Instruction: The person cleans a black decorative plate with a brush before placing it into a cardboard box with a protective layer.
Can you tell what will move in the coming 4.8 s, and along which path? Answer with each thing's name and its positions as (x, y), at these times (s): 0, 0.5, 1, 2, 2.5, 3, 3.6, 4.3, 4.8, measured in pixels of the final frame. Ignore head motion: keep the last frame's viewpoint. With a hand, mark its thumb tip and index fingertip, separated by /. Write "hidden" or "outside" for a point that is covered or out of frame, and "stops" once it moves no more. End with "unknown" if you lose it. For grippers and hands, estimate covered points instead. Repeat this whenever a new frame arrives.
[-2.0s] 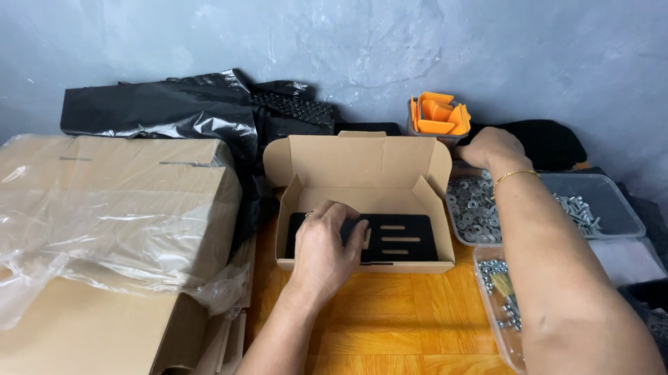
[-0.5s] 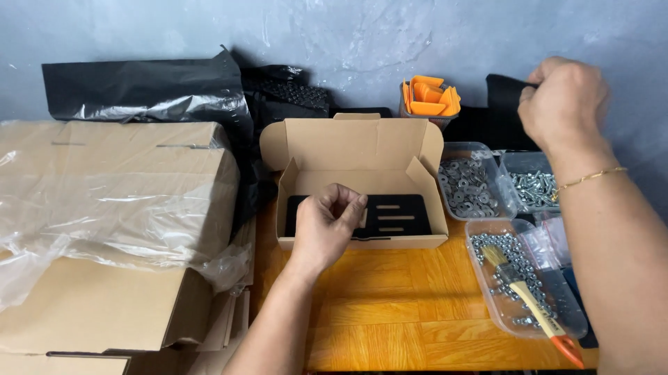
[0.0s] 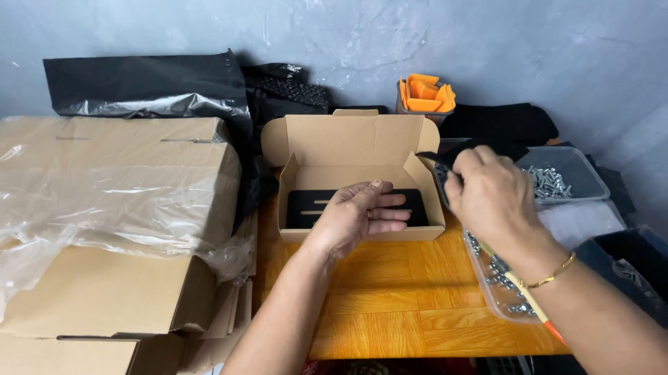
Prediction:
black felt sheet: (470, 161) (432, 193) (404, 214) (372, 272) (383, 270) (371, 271) (368, 269) (363, 267) (363, 263)
paintbrush with orange-tipped handle: (528, 298) (528, 298) (528, 298) (528, 298) (534, 282) (368, 280) (340, 281) (345, 275) (365, 257)
left hand: (381, 181)/(394, 188) (393, 205)/(391, 211) (363, 215)/(363, 201) (300, 272)/(305, 252) (346, 279)/(341, 254) (354, 282)/(348, 256) (342, 279)/(342, 255) (339, 275)/(335, 231) (330, 272)/(341, 254)
right hand: (453, 181)/(462, 174) (388, 235)/(396, 232) (426, 239)/(415, 214) (439, 295)/(444, 265) (561, 301)/(549, 274) (444, 299)/(431, 276) (398, 257)/(387, 251) (425, 271)/(420, 260) (424, 249)/(419, 241)

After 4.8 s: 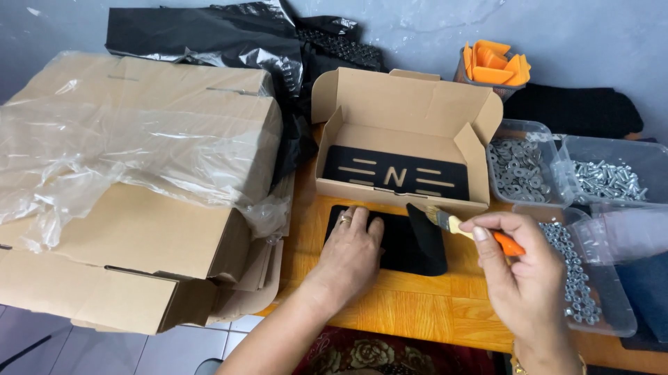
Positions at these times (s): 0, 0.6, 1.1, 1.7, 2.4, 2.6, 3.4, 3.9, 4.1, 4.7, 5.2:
black felt sheet: (399, 241) (400, 236) (413, 234) (421, 239) (421, 234) (419, 238) (424, 243) (414, 239) (419, 241) (419, 235) (421, 234)
paintbrush with orange-tipped handle: (470, 229) (461, 250) (546, 263) (523, 252) (412, 252) (517, 259) (408, 241) (438, 230) (524, 251) (448, 256) (416, 257)
left hand: (364, 244)/(377, 228) (386, 253)/(376, 210) (384, 250)/(389, 208) (385, 246)/(378, 216) (341, 234)/(358, 214) (339, 235)/(353, 215) (346, 227)/(365, 220) (335, 225)/(354, 203) (336, 224)/(351, 195) (352, 220)/(355, 199) (347, 220)/(351, 198)
right hand: (478, 235)/(473, 225) (468, 263)/(468, 251) (573, 272)/(547, 255) (524, 234)/(527, 228) (423, 249)/(410, 249) (520, 235)/(524, 230) (419, 253)/(413, 245) (443, 239)/(442, 231) (528, 240)/(535, 239) (454, 269)/(448, 255) (404, 269)/(408, 260)

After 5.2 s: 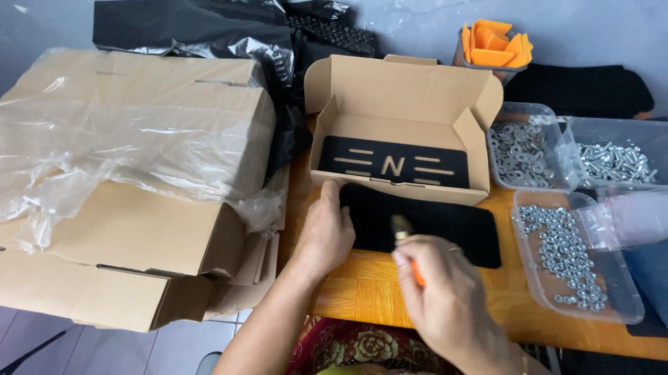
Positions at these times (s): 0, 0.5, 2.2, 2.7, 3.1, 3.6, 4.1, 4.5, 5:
black felt sheet: (417, 224) (419, 226) (428, 248) (419, 235) (415, 238) (417, 240) (415, 241) (417, 239) (403, 239)
paintbrush with orange-tipped handle: (408, 248) (541, 267) (569, 286) (416, 243) (422, 247) (503, 250) (474, 245) (384, 227) (408, 226)
left hand: (342, 212)/(346, 189) (337, 215)/(346, 196) (358, 249)/(358, 259) (379, 259)/(366, 222) (374, 247)/(364, 227) (374, 248)/(367, 213) (374, 247)/(346, 189) (375, 248)/(336, 183) (376, 248)/(335, 184)
right hand: (398, 260)/(402, 251) (540, 249)/(550, 254) (629, 298)/(620, 284) (436, 238)/(431, 232) (437, 242)/(433, 234) (503, 245)/(510, 238) (474, 238)/(477, 233) (390, 225)/(390, 221) (406, 224)/(412, 221)

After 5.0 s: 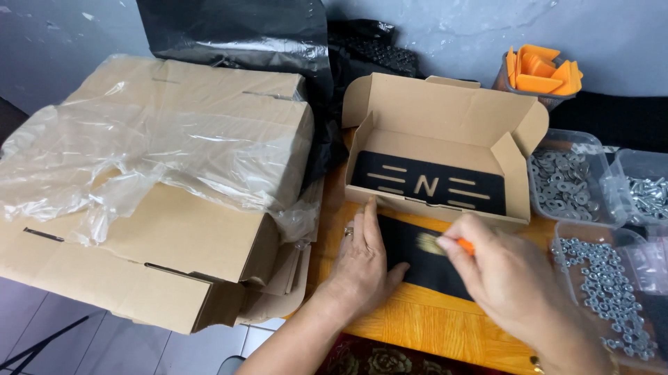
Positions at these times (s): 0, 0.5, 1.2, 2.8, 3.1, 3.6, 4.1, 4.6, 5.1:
black felt sheet: (436, 258) (438, 258) (448, 255) (445, 249) (437, 251) (465, 258) (439, 265) stops
paintbrush with orange-tipped handle: (447, 246) (484, 245) (461, 260) (472, 282) (546, 279) (624, 296) (576, 311) (569, 282) (573, 294)
left hand: (407, 265)/(370, 197) (406, 264)/(374, 198) (406, 256)/(397, 222) (390, 276)/(399, 250) (375, 272)/(392, 255) (385, 267)/(392, 256) (368, 252)/(359, 210) (353, 260)/(362, 197) (353, 258)/(363, 202)
right hand: (444, 244)/(450, 241) (467, 243)/(476, 246) (475, 269)/(474, 260) (492, 286)/(493, 278) (544, 272)/(554, 273) (640, 284)/(637, 281) (606, 310)/(589, 300) (553, 263)/(562, 267) (567, 273)/(577, 278)

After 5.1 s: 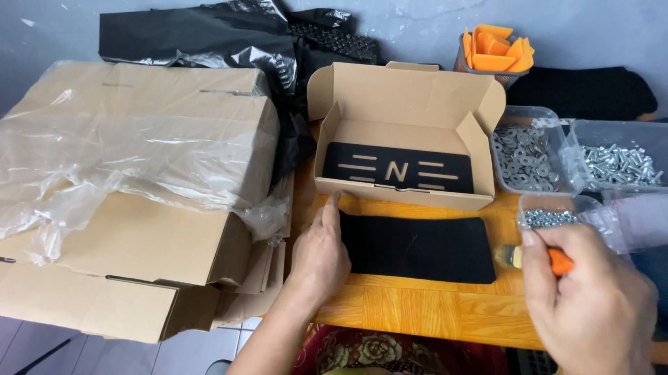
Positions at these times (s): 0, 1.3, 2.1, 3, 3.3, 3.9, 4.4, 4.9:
black felt sheet: (411, 247) (414, 236) (413, 245) (434, 271) (444, 231) (423, 135) (416, 152) (420, 199)
paintbrush with orange-tipped handle: (530, 258) (393, 263) (623, 268) (630, 296) hidden hidden hidden hidden
open cardboard mailer box: (404, 138) (404, 138) (404, 138) (404, 138) (404, 138) (404, 138) (404, 138) (411, 164)
left hand: (328, 247)/(334, 191) (325, 238)/(329, 201) (355, 230)/(335, 214) (357, 255)/(353, 254) (355, 217)/(345, 220) (329, 131)/(329, 106) (339, 133)/(335, 107) (341, 187)/(337, 167)
right hand: (525, 239)/(534, 243) (409, 271)/(409, 267) (634, 285)/(623, 281) (500, 287)/(503, 272) (531, 259)/(534, 241) (506, 118)/(516, 128) (474, 128)/(477, 127) (472, 180)/(472, 180)

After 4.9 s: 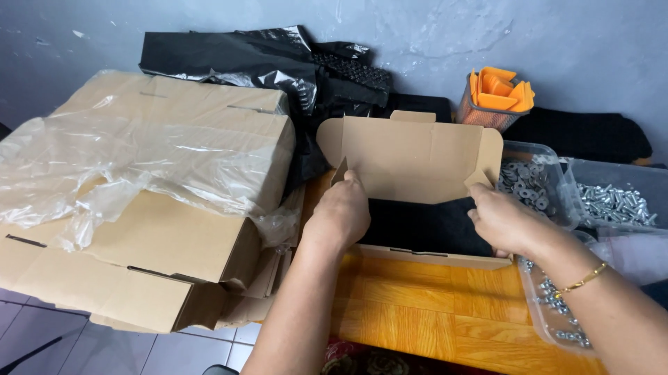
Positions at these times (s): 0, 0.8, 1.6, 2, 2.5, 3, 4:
left hand: (348, 208)/(346, 190) (352, 215)/(350, 202) (357, 219)/(352, 211) (431, 232)/(407, 219) (435, 239)/(395, 218) (435, 238)/(398, 217) (386, 217)/(377, 218)
right hand: (471, 213)/(472, 213) (472, 226)/(473, 225) (469, 242)/(471, 223) (469, 242)/(469, 225) (463, 245)/(466, 223) (468, 221)/(469, 209) (439, 240)/(440, 225)

